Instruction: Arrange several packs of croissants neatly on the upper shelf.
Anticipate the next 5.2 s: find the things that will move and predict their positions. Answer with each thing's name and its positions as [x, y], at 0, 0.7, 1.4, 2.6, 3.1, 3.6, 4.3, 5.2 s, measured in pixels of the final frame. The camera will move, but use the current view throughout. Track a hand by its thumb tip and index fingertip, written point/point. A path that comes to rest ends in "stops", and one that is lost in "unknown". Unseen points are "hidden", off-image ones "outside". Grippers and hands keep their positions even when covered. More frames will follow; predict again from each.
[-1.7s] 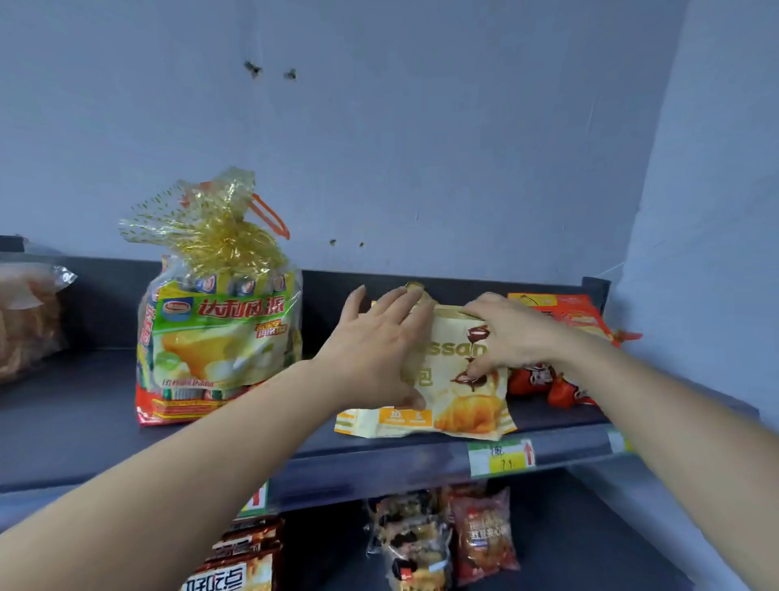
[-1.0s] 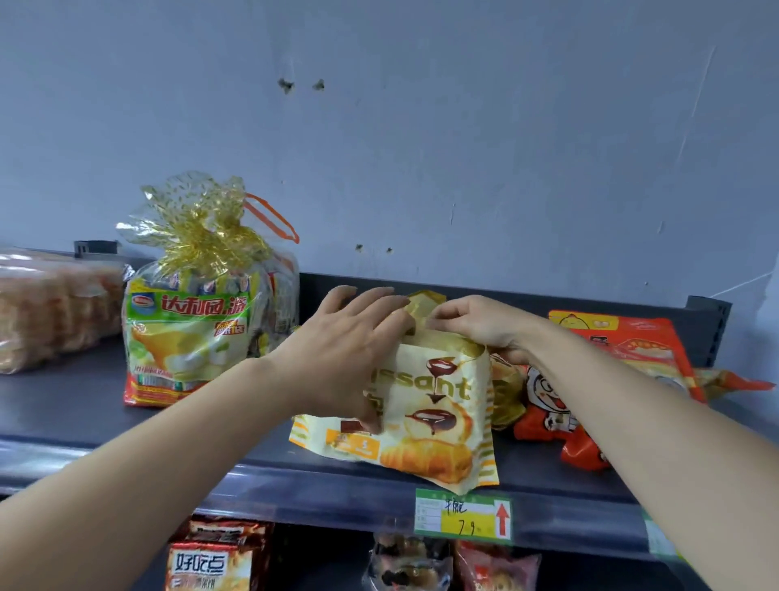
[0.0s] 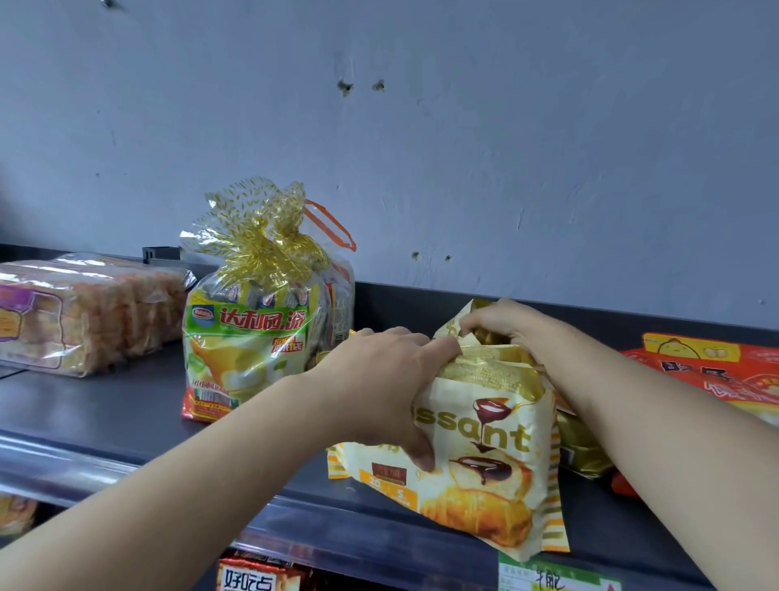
cream croissant pack: [453, 448] [443, 443] [440, 442] [516, 421] [516, 423] [517, 414] [622, 466] [622, 466]
cream and gold croissant pack: [472, 327] [475, 329] [514, 323] stops
cream and gold croissant pack: [582, 445] [582, 445] [574, 414] [492, 305] [507, 308] stops
red mini bun snack bags: [724, 390] [724, 390] [724, 390] [724, 390] [724, 390] [724, 390] outside outside
left hand: [440, 461]/[464, 347] [444, 462]/[456, 336] [447, 455]/[456, 344] [528, 433]/[523, 340] [491, 427]/[506, 315] [469, 429]/[481, 316] [711, 407]/[680, 351] [712, 379]/[692, 340]
right hand: [452, 337]/[474, 328] [465, 331]/[423, 309] [525, 378]/[552, 374] [522, 306]/[507, 305] [568, 350]/[514, 317] [576, 421]/[532, 321] [757, 401]/outside [761, 355]/[711, 332]

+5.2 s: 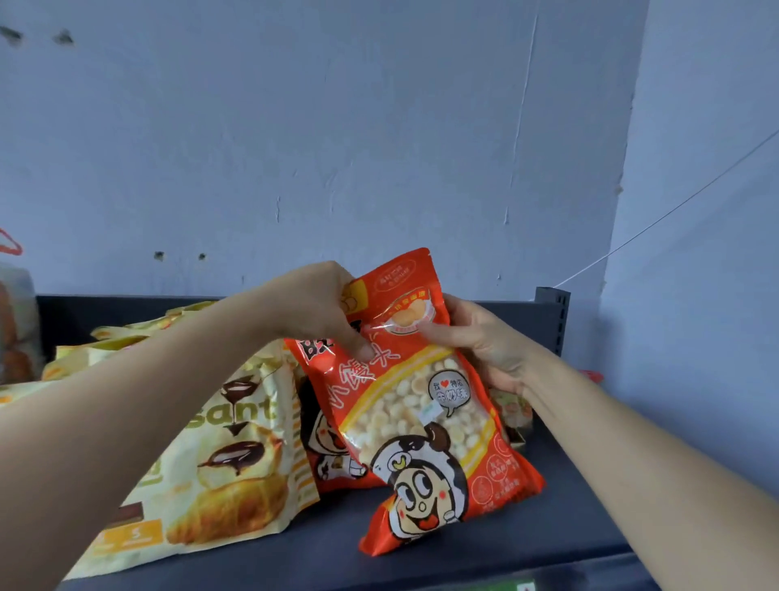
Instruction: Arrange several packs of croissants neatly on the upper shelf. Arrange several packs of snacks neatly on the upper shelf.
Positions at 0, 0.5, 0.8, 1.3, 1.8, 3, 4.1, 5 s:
red mini bun snack bags: [408, 402] [418, 412] [431, 421] [465, 402] [474, 413] [465, 410] [436, 418] [446, 381]
red mini bun snack bag: [335, 445] [335, 445] [335, 445] [335, 445] [335, 445] [431, 235] [342, 411] hidden
gold and red snack bag: [514, 412] [521, 411] [531, 373] [561, 397] [560, 401] hidden [525, 338] hidden
left hand: [373, 364]/[372, 325] [387, 350]/[382, 328] [411, 298]/[401, 299] [463, 277]/[450, 262] [373, 230]/[371, 232] [425, 238]/[419, 239] [421, 293]/[424, 275] [442, 287]/[422, 218]
right hand: [410, 333]/[398, 314] [453, 367]/[458, 369] [491, 324]/[505, 275] [527, 337]/[522, 289] [487, 331]/[486, 299] [467, 323]/[474, 293] [533, 341]/[553, 317] [502, 265]/[490, 285]

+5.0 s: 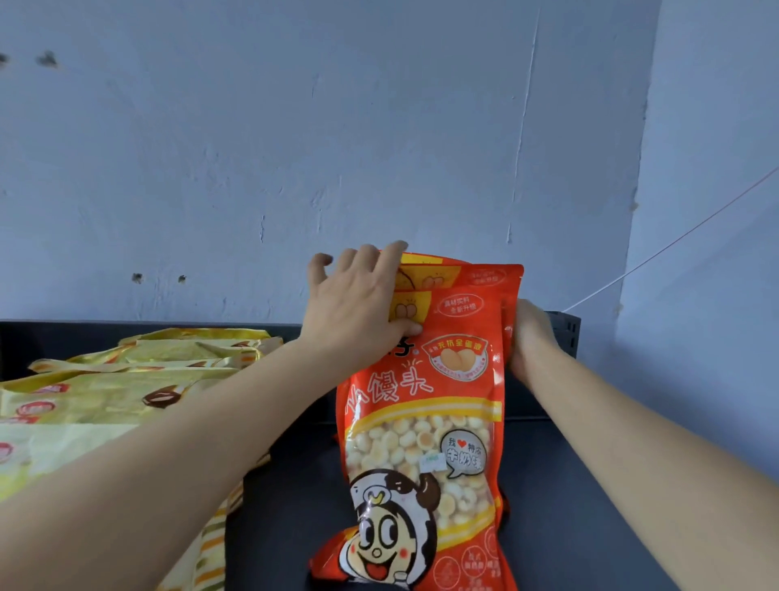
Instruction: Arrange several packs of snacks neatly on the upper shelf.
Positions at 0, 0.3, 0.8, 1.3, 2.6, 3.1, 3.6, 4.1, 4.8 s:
red mini bun snack bags: [420, 433] [418, 440] [426, 429] [411, 408] [415, 398] [414, 411] [421, 405] [424, 409] [429, 412]
red mini bun snack bag: hidden hidden [322, 294] [296, 303] [320, 286] [332, 276] [332, 276] [333, 277] [338, 275]
left hand: [425, 315]/[403, 238] [421, 335]/[373, 237] [458, 545]/[438, 361] [419, 476]/[356, 322] [426, 376]/[383, 320] [418, 379]/[379, 345] [409, 490]/[385, 398] [385, 289]/[317, 289] [401, 305]/[364, 281]
right hand: [499, 289]/[485, 311] [497, 275]/[474, 306] [503, 283]/[488, 310] [475, 370]/[481, 333] [468, 352]/[485, 312] [455, 356]/[483, 333] [479, 368]/[491, 388] [513, 308]/[488, 323] [511, 247]/[455, 280]

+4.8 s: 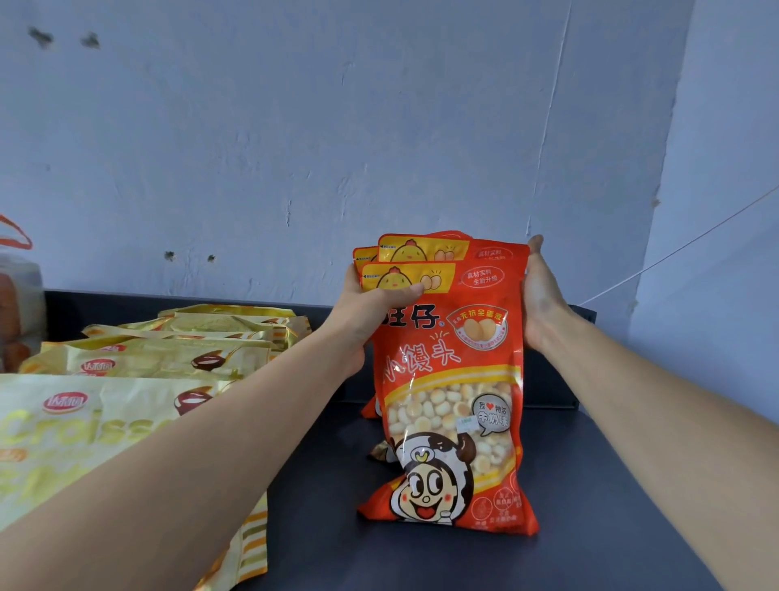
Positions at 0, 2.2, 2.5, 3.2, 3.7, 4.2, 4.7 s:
red mini bun snack bags: [448, 392] [458, 410] [456, 408] [454, 407] [451, 403] [450, 383] [449, 381]
left hand: [428, 289]/[391, 265] [420, 290]/[393, 285] [416, 286]/[389, 285] [358, 317]/[410, 357] [358, 307]/[390, 357] [427, 425]/[410, 373] [432, 414]/[405, 363]

